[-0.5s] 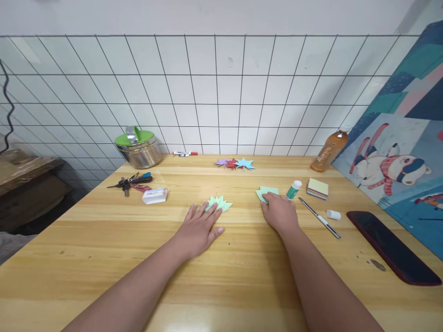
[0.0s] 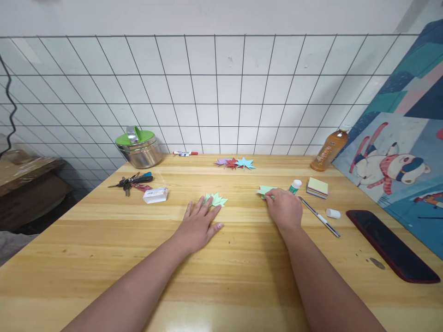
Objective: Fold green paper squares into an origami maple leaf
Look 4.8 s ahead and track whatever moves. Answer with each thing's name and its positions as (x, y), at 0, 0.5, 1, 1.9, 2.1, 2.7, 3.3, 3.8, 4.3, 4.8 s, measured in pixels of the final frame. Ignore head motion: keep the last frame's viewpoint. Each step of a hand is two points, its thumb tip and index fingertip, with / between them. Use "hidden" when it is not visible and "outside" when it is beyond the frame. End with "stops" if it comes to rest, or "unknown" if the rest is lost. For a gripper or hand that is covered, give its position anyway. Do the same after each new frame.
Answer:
green paper square: (267, 191) (264, 194) (220, 218) (227, 212) (227, 212) (228, 214) stops
left hand: (222, 225)/(222, 207) (229, 237)/(236, 231) (219, 209)/(223, 215) (227, 217)/(230, 216) (227, 217)/(228, 219) (225, 219)/(226, 222) (224, 219)/(226, 222) (224, 220)/(226, 222) (227, 222)/(226, 228) (226, 224)/(224, 233)
right hand: (267, 196)/(267, 198) (264, 200)/(264, 204) (225, 235)/(218, 234) (232, 214)/(232, 217) (231, 213)/(233, 215) (231, 213)/(231, 209) (230, 213)/(227, 217) stops

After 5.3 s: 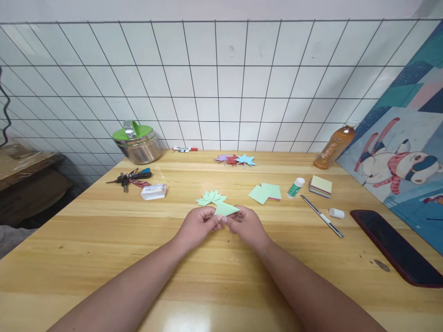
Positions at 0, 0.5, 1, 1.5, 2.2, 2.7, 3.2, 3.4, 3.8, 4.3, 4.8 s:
green paper square: (225, 209) (224, 210) (223, 209) (228, 211) (235, 203) (227, 211) (229, 209) (227, 209) (227, 208) (230, 211) (229, 214)
left hand: (224, 217)/(220, 224) (221, 216)/(217, 227) (222, 215)/(218, 222) (224, 218)/(221, 229) (222, 218)/(223, 215) (226, 220)/(222, 232) (222, 217)/(221, 222) (221, 216)/(219, 223) (220, 215)/(218, 222) (224, 218)/(222, 224) (223, 214)/(224, 227)
right hand: (223, 219)/(223, 218) (230, 213)/(234, 218) (230, 213)/(230, 211) (229, 214)/(236, 219) (238, 207)/(245, 213) (227, 217)/(234, 222) (233, 213)/(238, 219) (234, 212)/(239, 218) (237, 211)/(239, 215) (234, 216)/(228, 200) (235, 215)/(228, 202)

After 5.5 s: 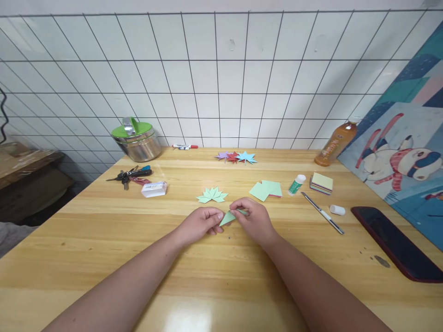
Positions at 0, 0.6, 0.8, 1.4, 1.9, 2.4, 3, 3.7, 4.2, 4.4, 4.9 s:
green paper square: (228, 218) (229, 218) (230, 217) (228, 216) (229, 215) (222, 219) (227, 215) (226, 213) (225, 213) (226, 211) (222, 210)
left hand: (226, 214)/(226, 225) (227, 216)/(228, 227) (228, 219)/(228, 229) (219, 214)/(219, 218) (222, 218)/(214, 226) (217, 212)/(212, 223) (221, 210)/(215, 219) (219, 209)/(216, 217) (218, 209)/(214, 217) stops
right hand: (234, 211)/(231, 209) (235, 208)/(231, 206) (236, 208)/(231, 207) (232, 218)/(225, 203) (231, 213)/(226, 199) (227, 216)/(222, 204) (244, 197)/(243, 205) (245, 198)/(247, 205) (244, 199)/(246, 205) (242, 199)/(244, 203) (238, 201)/(238, 203)

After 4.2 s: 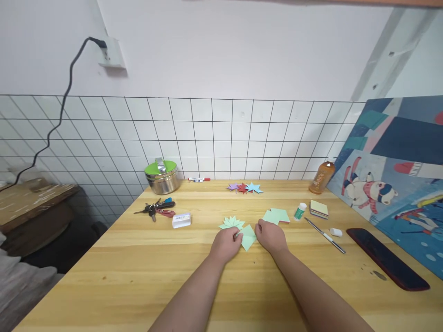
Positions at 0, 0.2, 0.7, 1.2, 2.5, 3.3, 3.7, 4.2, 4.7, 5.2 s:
green paper square: (247, 237) (247, 235) (244, 234) (245, 233) (245, 222) (251, 221) (253, 224) stops
left hand: (241, 233)/(238, 241) (240, 233)/(237, 241) (240, 233)/(236, 241) (241, 232)/(237, 240) (243, 226)/(244, 231) (249, 227)/(248, 237) (249, 232)/(250, 241) (253, 236)/(251, 245) stops
right hand: (260, 224)/(261, 229) (258, 224)/(260, 228) (255, 226)/(255, 228) (255, 227)/(255, 230) (250, 231)/(246, 230) (255, 225)/(254, 227) (255, 227)/(257, 231) stops

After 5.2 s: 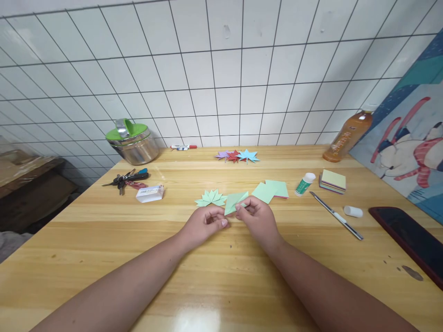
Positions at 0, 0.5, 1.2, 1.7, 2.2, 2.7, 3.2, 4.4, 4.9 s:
right hand: (236, 205)/(239, 210) (233, 207)/(235, 212) (231, 208)/(231, 207) (229, 210)/(231, 197) (229, 211)/(228, 210) (228, 213)/(228, 209) (231, 209)/(230, 215) (241, 203)/(242, 206) (238, 206)/(238, 210)

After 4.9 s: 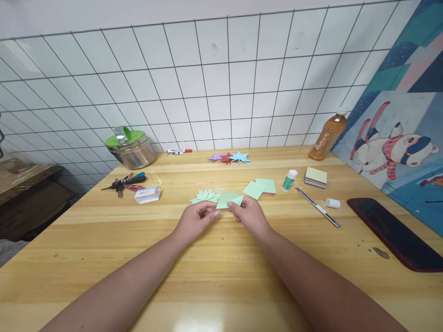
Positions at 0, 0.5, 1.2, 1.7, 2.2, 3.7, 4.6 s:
green paper square: (230, 200) (229, 201) (227, 202) (225, 212) (225, 219) stops
left hand: (219, 213)/(218, 208) (219, 209)/(219, 213) (218, 209)/(217, 215) (218, 212)/(218, 217) (218, 214)/(218, 223) stops
right hand: (228, 202)/(229, 206) (227, 204)/(227, 207) (225, 204)/(226, 207) (224, 212)/(226, 210) (223, 213)/(216, 209) (223, 213)/(221, 215) (224, 214)/(221, 215)

